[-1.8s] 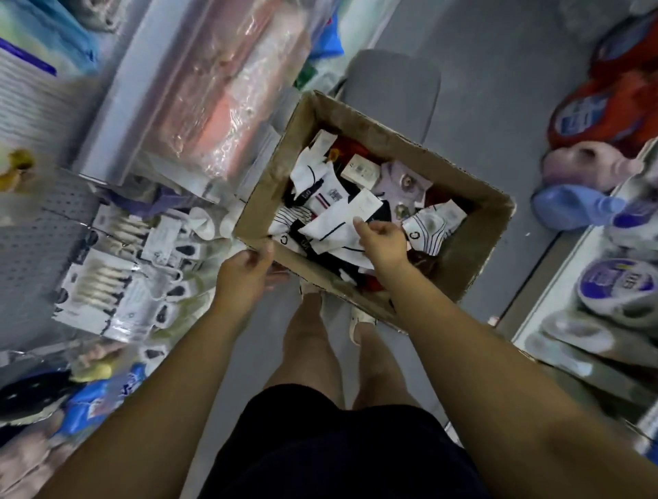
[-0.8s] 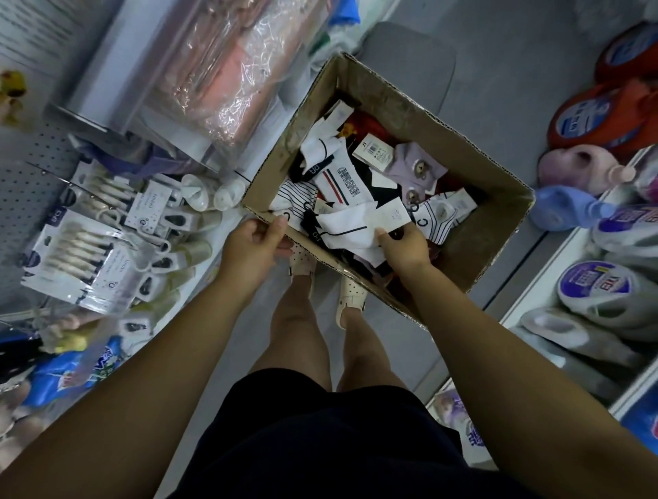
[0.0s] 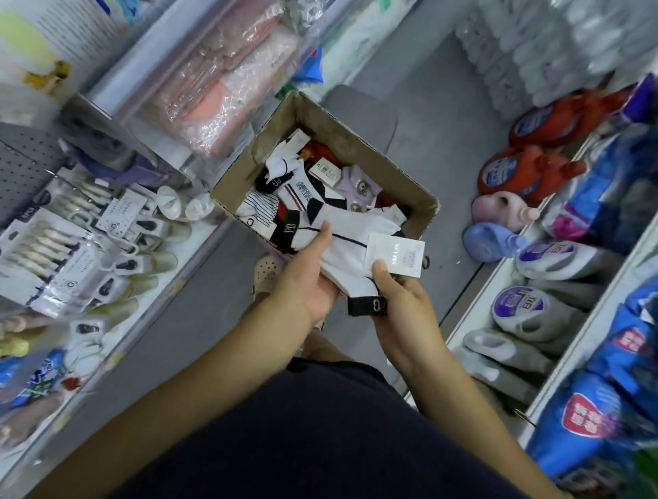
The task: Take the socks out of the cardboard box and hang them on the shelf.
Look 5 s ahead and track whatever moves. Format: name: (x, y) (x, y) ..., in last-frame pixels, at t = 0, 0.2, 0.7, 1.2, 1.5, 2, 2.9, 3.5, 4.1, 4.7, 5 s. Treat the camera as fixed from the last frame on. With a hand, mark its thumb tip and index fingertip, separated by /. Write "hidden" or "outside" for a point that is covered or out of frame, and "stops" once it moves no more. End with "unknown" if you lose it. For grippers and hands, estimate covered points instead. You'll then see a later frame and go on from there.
white sock pair with black line and black cuff: (355, 239) (347, 233) (202, 251) outside outside hidden hidden hidden hidden hidden hidden
white sock pair with black line and black cuff: (355, 283) (354, 282) (198, 339) outside outside hidden hidden hidden hidden hidden hidden
left hand: (332, 222)/(346, 229) (324, 220)/(323, 217) (164, 321)/(162, 314) outside unknown
right hand: (376, 266)/(369, 256) (380, 261)/(377, 250) (261, 229)/(253, 218) outside outside unknown

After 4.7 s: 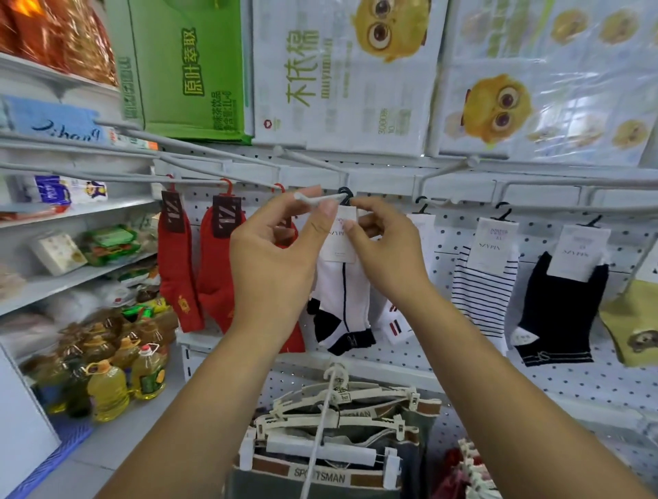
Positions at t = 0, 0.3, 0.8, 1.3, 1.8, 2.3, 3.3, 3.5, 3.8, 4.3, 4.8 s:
left hand: (329, 202)/(327, 193) (326, 202)/(327, 196) (342, 291)/(341, 271) outside/(496, 481) outside unknown
right hand: (348, 221)/(349, 201) (344, 226)/(346, 204) (378, 303)/(389, 275) outside unknown

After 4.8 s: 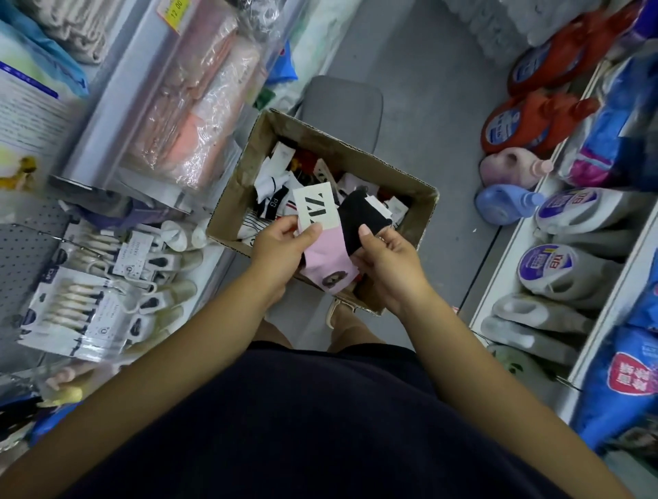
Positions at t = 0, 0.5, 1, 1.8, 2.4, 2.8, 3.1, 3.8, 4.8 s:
pink sock pair with bear design: (324, 239) (258, 292) (45, 451) outside hidden hidden hidden hidden hidden
black sock pair with white label: (362, 217) (296, 231) (172, 332) outside hidden hidden hidden hidden hidden
left hand: (319, 228)/(319, 219) (243, 287)/(243, 275) (18, 474)/(25, 466) unknown
right hand: (361, 230)/(365, 241) (311, 235)/(303, 229) (135, 361)/(145, 338) unknown

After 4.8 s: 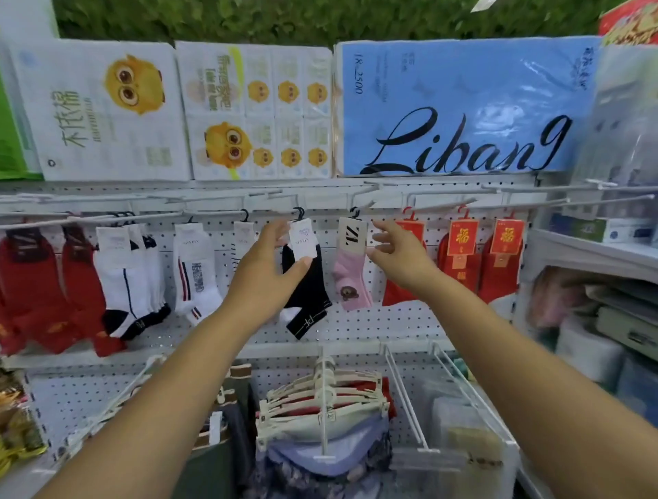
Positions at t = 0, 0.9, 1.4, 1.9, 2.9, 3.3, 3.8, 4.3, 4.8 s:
left hand: (307, 258)/(290, 220) outside outside outside outside outside outside outside outside
right hand: (371, 251)/(373, 223) outside outside outside outside outside outside outside outside

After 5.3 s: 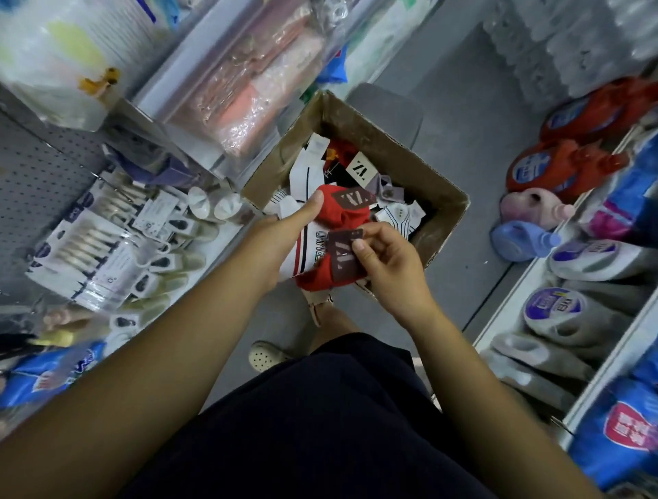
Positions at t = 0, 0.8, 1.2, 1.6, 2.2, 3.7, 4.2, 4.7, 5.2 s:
white sock pair with red and black stripes and lettering: (305, 242) (275, 199) (85, 292) outside outside hidden hidden hidden hidden
red sock pair with brown label: (334, 262) (343, 243) (212, 322) outside outside hidden hidden hidden hidden
red sock pair with brown label: (344, 206) (321, 198) stops
left hand: (328, 196)/(324, 213) (266, 181)/(275, 183) outside/(43, 259) outside unknown
right hand: (357, 243)/(352, 239) (360, 207)/(355, 212) (191, 298)/(189, 305) outside outside unknown

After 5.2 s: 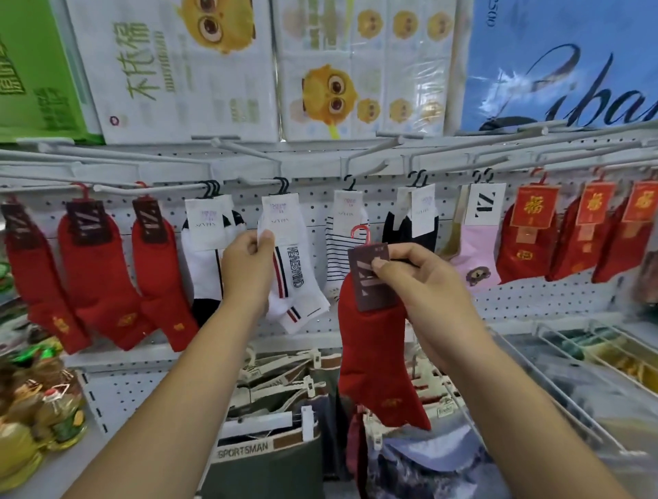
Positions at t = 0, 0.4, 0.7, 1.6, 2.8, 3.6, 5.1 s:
white sock pair with red and black stripes and lettering: (290, 262) (275, 239) (275, 239) (275, 239) (275, 239) (275, 239) hidden
red sock pair with brown label: (375, 334) (297, 330) (120, 344) (30, 331) outside hidden hidden
left hand: (268, 231)/(273, 248) (161, 265)/(170, 265) outside outside outside outside outside
right hand: (374, 262)/(372, 259) (290, 249)/(285, 246) (126, 227)/(123, 227) (89, 252)/(96, 255) (11, 268)/(58, 257) outside outside

